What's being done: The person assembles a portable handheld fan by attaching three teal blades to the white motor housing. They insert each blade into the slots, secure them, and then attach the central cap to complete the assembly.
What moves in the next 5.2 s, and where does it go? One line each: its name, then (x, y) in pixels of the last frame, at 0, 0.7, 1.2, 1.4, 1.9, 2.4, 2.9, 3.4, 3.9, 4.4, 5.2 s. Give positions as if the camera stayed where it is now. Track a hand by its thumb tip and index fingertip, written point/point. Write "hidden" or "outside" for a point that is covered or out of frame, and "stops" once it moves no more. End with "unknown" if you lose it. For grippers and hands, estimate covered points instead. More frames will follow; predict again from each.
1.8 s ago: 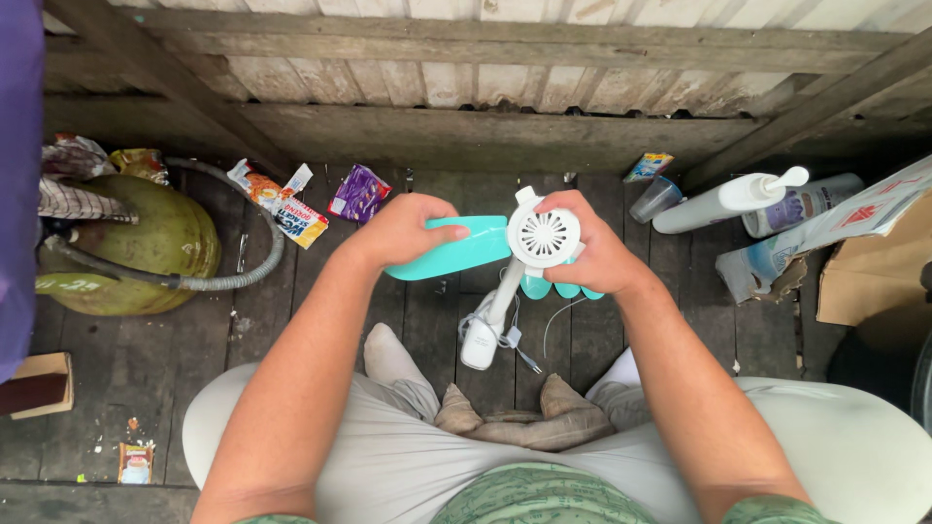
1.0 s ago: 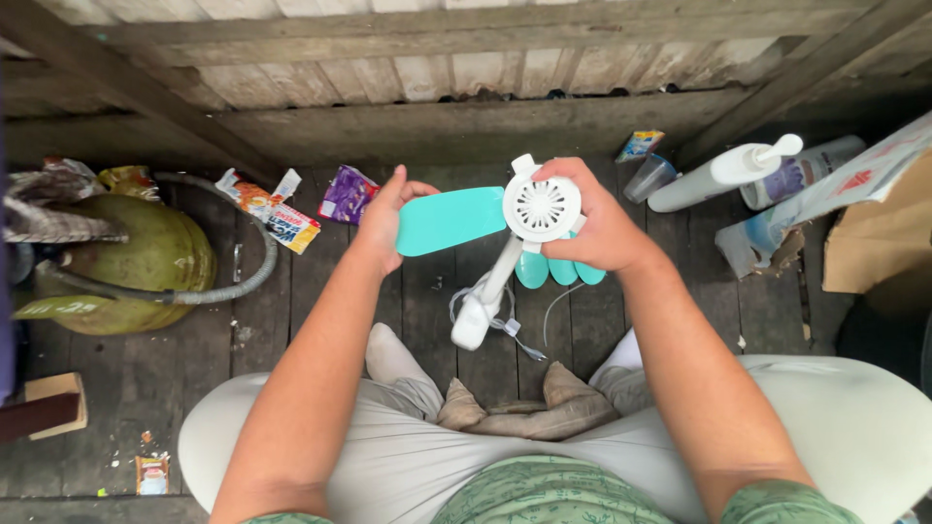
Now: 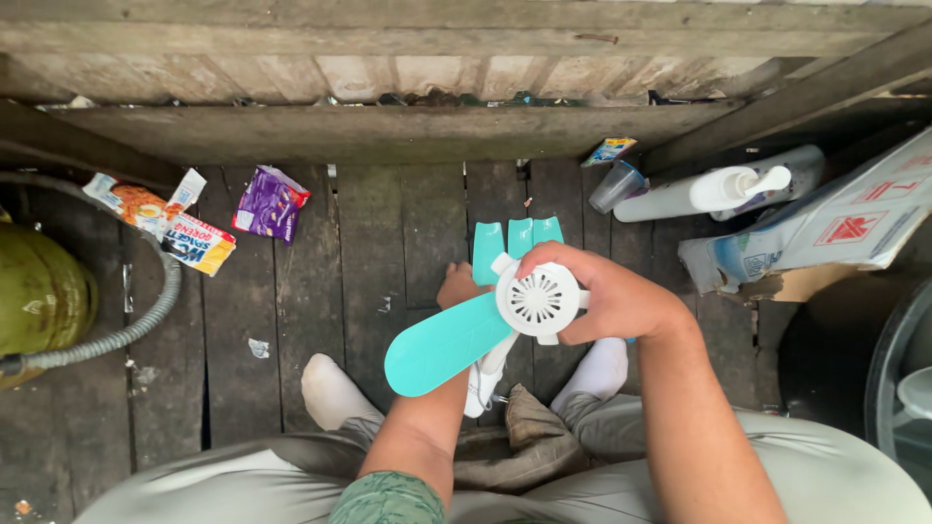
white fan motor housing with clamp arm: (536, 297) (540, 325) (543, 336) (542, 333) (541, 338) (537, 320) (526, 309) (527, 307) (525, 303) (526, 306) (513, 323)
teal fan blade: (444, 345) (420, 386) (431, 387) (430, 356) (466, 352) (434, 376) (441, 381) (448, 376) (447, 373) (450, 377) (466, 407)
teal fan blade: (488, 252) (374, 317) outside outside outside outside outside outside outside outside outside
left hand: (494, 285)/(473, 272) (347, 244)/(342, 235) (298, 231)/(306, 208) (298, 226)/(281, 208) (333, 240)/(317, 212) (311, 237)/(298, 205) (321, 237)/(307, 206) (326, 236)/(308, 205) (325, 237)/(307, 206) (346, 241)/(320, 209) (437, 310)/(419, 302)
right hand: (560, 340)/(520, 280) (571, 373)/(526, 299) (532, 366)/(536, 279) (528, 370)/(534, 292) (519, 373)/(534, 293) (535, 353)/(543, 267) (522, 321)/(535, 259) (520, 325)/(534, 259) (519, 323)/(531, 258) (519, 322)/(530, 257) (497, 334)/(509, 278)

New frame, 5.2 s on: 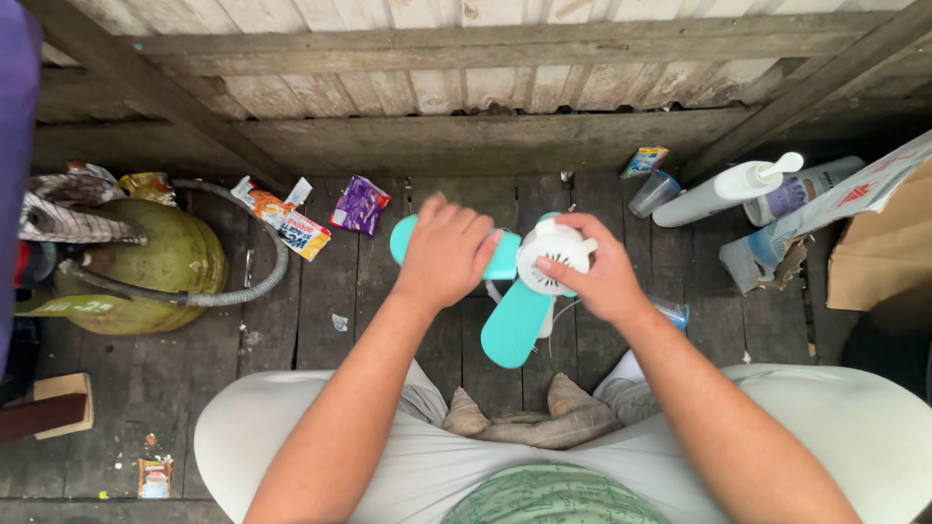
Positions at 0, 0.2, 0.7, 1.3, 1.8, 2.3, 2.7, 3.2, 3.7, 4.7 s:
white fan motor housing with clamp arm: (555, 259) (552, 271) (553, 267) (574, 258) (617, 264) (634, 293) (646, 281) (633, 272) (570, 247) (543, 258)
teal fan blade: (515, 325) (520, 336) (517, 333) (537, 324) (618, 344) (660, 353) (679, 330) (659, 340) (562, 327) (539, 337)
teal fan blade: (456, 249) (454, 266) (457, 262) (473, 254) (520, 294) (552, 338) (575, 328) (554, 315) (471, 282) (453, 286)
teal fan blade: (581, 293) (581, 293) (581, 293) (581, 293) (581, 293) (581, 293) (579, 209) (591, 172) (478, 233) (454, 217)
left hand: (497, 238)/(485, 234) (508, 242)/(491, 258) (490, 238)/(474, 247) (401, 171)/(449, 198) (464, 202)/(471, 208) (563, 264)/(565, 247) (562, 287)/(562, 270) (515, 222)/(512, 204) (399, 183)/(400, 175) (411, 188)/(415, 187)
right hand: (542, 266)/(553, 226) (539, 277)/(549, 241) (541, 274)/(551, 235) (562, 262)/(575, 226) (602, 269)/(613, 234) (619, 302)/(616, 271) (629, 292)/(626, 263) (618, 283)/(619, 247) (561, 243)/(562, 212) (528, 270)/(545, 228)

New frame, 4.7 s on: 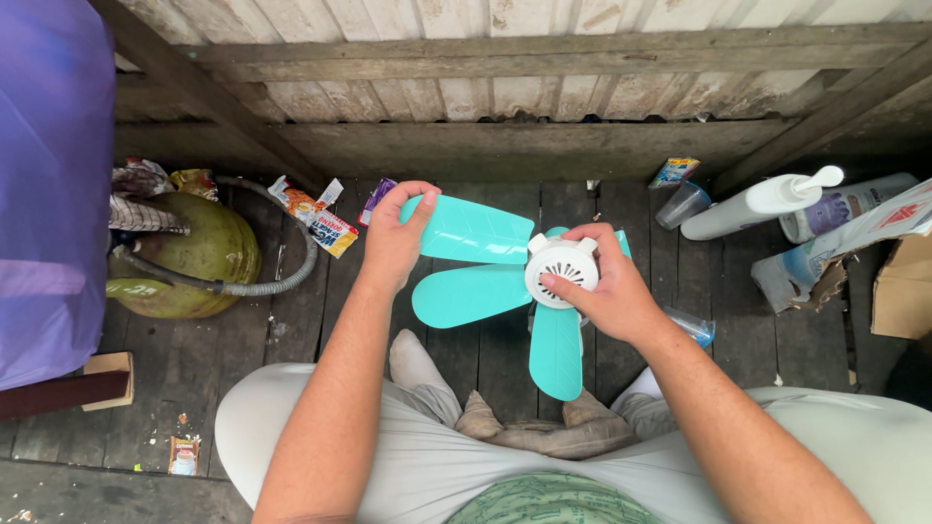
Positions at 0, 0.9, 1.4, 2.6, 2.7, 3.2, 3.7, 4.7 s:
white fan motor housing with clamp arm: (562, 272) (557, 301) (557, 302) (571, 305) (573, 309) (662, 275) (723, 245) (684, 261)
teal fan blade: (555, 352) (590, 372) (603, 367) (619, 370) (614, 373) (659, 375) (669, 328) (673, 322)
teal fan blade: (470, 295) (490, 345) (504, 344) (510, 350) (508, 355) (540, 314) (575, 242) (569, 270)
teal fan blade: (467, 230) (474, 263) (447, 282) (492, 283) (502, 285) (695, 161) (795, 45) (752, 46)
left hand: (434, 196)/(438, 195) (462, 212)/(457, 206) (514, 269)/(502, 264) (387, 167)/(442, 186) (436, 179)/(481, 211) (447, 200)/(460, 204) (577, 265)/(572, 259) (642, 269)/(637, 257)
right hand: (547, 284)/(566, 242) (544, 315)/(551, 276) (542, 324)/(550, 279) (554, 328)/(558, 281) (550, 330)/(558, 289) (639, 275)/(654, 234) (715, 231)/(731, 199) (665, 263)/(678, 230)

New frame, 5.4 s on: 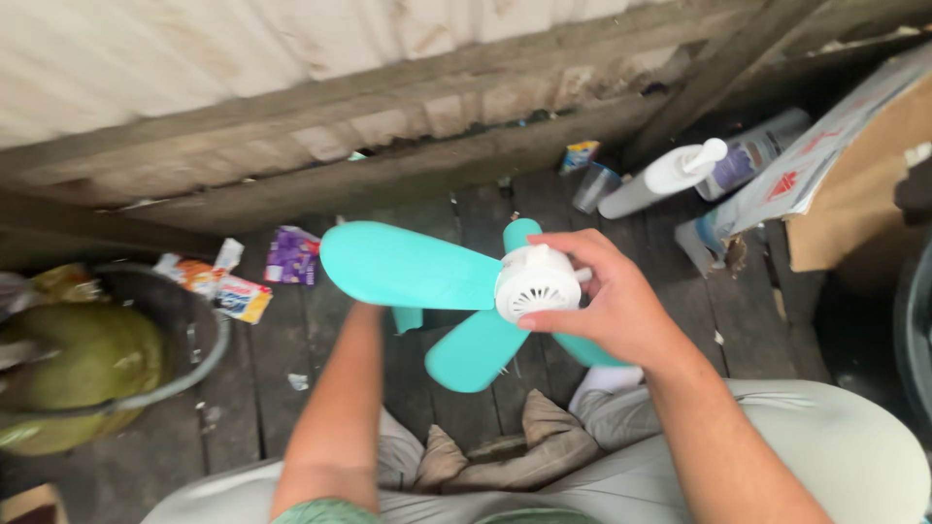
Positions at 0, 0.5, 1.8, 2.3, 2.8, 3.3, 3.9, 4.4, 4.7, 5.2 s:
white fan motor housing with clamp arm: (537, 287) (499, 313) (462, 402) (461, 388) (459, 395) (462, 389) (444, 352) (436, 329) (417, 310) (386, 299)
teal fan blade: (585, 349) (583, 357) hidden (562, 387) hidden hidden hidden (539, 371) (495, 380) (446, 352)
teal fan blade: (475, 351) (483, 389) (417, 449) (505, 435) (500, 441) (512, 434) (469, 408) (449, 406) (385, 441) (327, 389)
teal fan blade: (409, 268) (393, 345) hidden (409, 425) (409, 435) (422, 439) (342, 391) (322, 360) (312, 315) (285, 306)
teal fan blade with round sticker: (408, 316) (288, 278) (437, 319) (435, 305) (452, 304) (481, 290) (488, 223) (467, 235) stops
left hand: (413, 257)/(407, 243) (264, 267)/(216, 226) (420, 339)/(393, 280) (419, 329)/(388, 269) (438, 335)/(403, 270) (463, 336)/(461, 315) (462, 368)/(453, 315) (444, 383)/(410, 289) (421, 368)/(426, 300) (383, 323)/(395, 284)
right hand: (528, 323)/(532, 244) (498, 349)/(487, 288) (491, 423)/(472, 388) (476, 410)/(472, 371) (475, 419)/(455, 374) (481, 407)/(464, 369) (468, 371)/(451, 314) (464, 348)/(462, 296) (432, 327)/(429, 273) (409, 306)/(398, 282)

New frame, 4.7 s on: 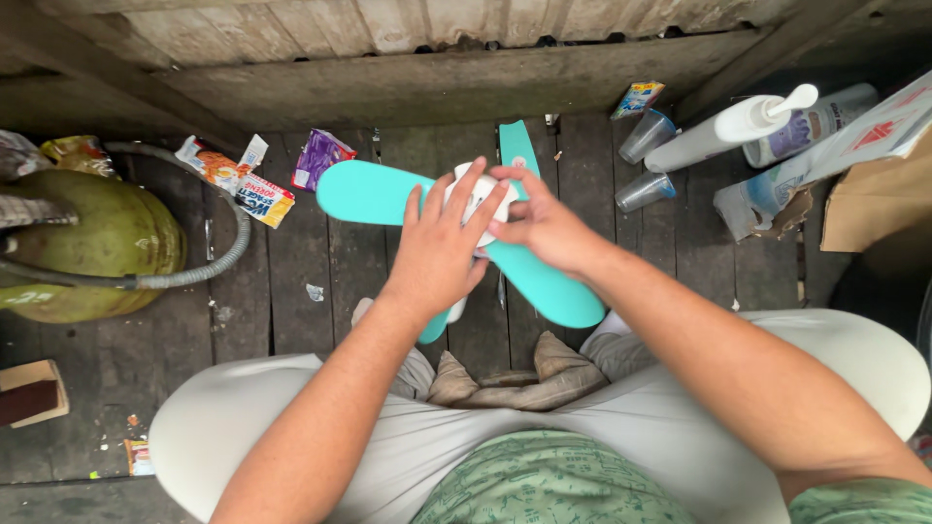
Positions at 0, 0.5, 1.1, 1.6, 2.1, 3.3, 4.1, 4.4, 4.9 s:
white fan motor housing with clamp arm: (481, 205) (442, 197) (411, 177) (410, 171) (420, 171) (437, 191) (450, 201) (438, 190) (475, 217)
teal fan blade: (549, 284) (496, 257) (474, 207) (462, 216) (472, 239) (479, 264) (489, 276) (492, 277) (515, 306)
teal fan blade: (433, 327) (374, 276) (406, 278) (347, 255) (334, 267) (339, 278) (349, 280) (383, 295) (364, 295)
teal fan blade: (376, 194) (340, 187) (305, 197) (299, 174) (286, 162) (311, 164) (332, 169) (322, 156) (392, 207)
teal fan blade with round sticker: (518, 157) (518, 157) (516, 160) (495, 158) (543, 138) (548, 172) (547, 179) (525, 164) (592, 153)
left hand: (476, 263)/(500, 189) (438, 218)/(458, 178) (410, 205)/(425, 149) (406, 193)/(414, 140) (413, 200)/(428, 141) (429, 220)/(451, 161) (448, 226)/(470, 172) (431, 227)/(453, 157) (475, 254)/(486, 179)
right hand: (491, 226)/(491, 174) (463, 209)/(451, 186) (517, 176)/(541, 150) (505, 167)/(505, 153) (537, 136)/(548, 118) (541, 173)/(550, 152) (541, 181)/(546, 164) (534, 208)/(503, 156) (556, 203)/(506, 180)

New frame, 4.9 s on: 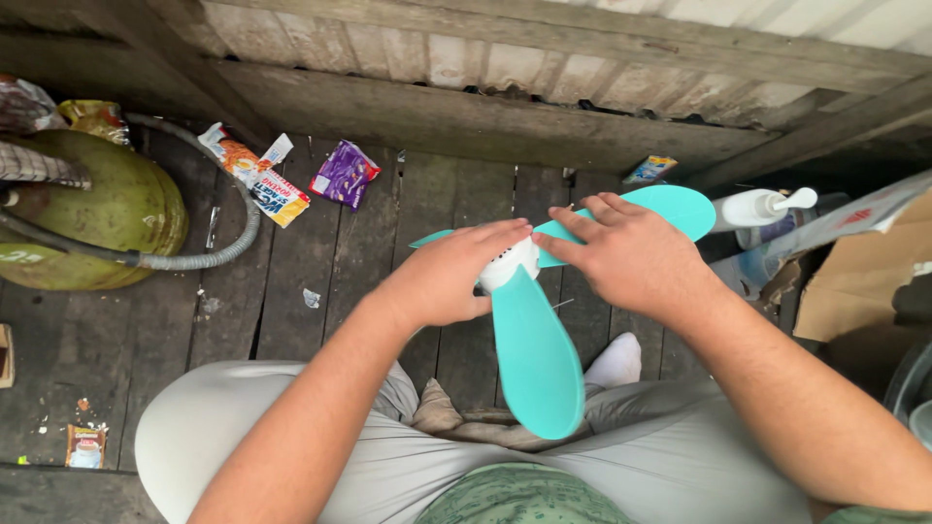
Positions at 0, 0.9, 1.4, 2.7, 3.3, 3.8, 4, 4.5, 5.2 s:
white fan motor housing with clamp arm: (510, 262) (501, 252) (500, 266) (545, 230) (530, 253) (534, 291) (540, 307) (539, 315) (523, 288)
teal fan blade: (536, 354) (517, 330) (523, 333) (457, 160) (463, 149) (508, 166) (521, 186) (530, 190) (495, 172)
teal fan blade: (386, 319) (350, 313) (349, 315) (487, 250) (399, 279) (405, 268) (410, 275) (409, 271) (387, 270)
teal fan blade: (431, 239) (409, 245) (405, 264) (578, 309) (512, 367) (475, 394) (475, 409) (470, 416) (470, 398)
teal fan blade with round sticker: (626, 223) (604, 236) (599, 246) (596, 121) (613, 159) (639, 231) (637, 257) (632, 268) (641, 257)
left hand: (502, 297)/(527, 229) (475, 274)/(490, 236) (478, 282)/(492, 252) (516, 248)/(495, 227) (545, 307)/(533, 226) (530, 330)/(547, 267) (535, 355)/(558, 284) (533, 352)/(554, 295) (528, 326)/(533, 275)
right hand: (586, 262)/(542, 232) (597, 275)/(561, 246) (585, 287)/(559, 260) (550, 242)/(560, 223) (542, 246)/(532, 232) (591, 318)/(583, 269) (570, 308)/(559, 267) (574, 312)/(555, 271) (572, 281)/(565, 223)

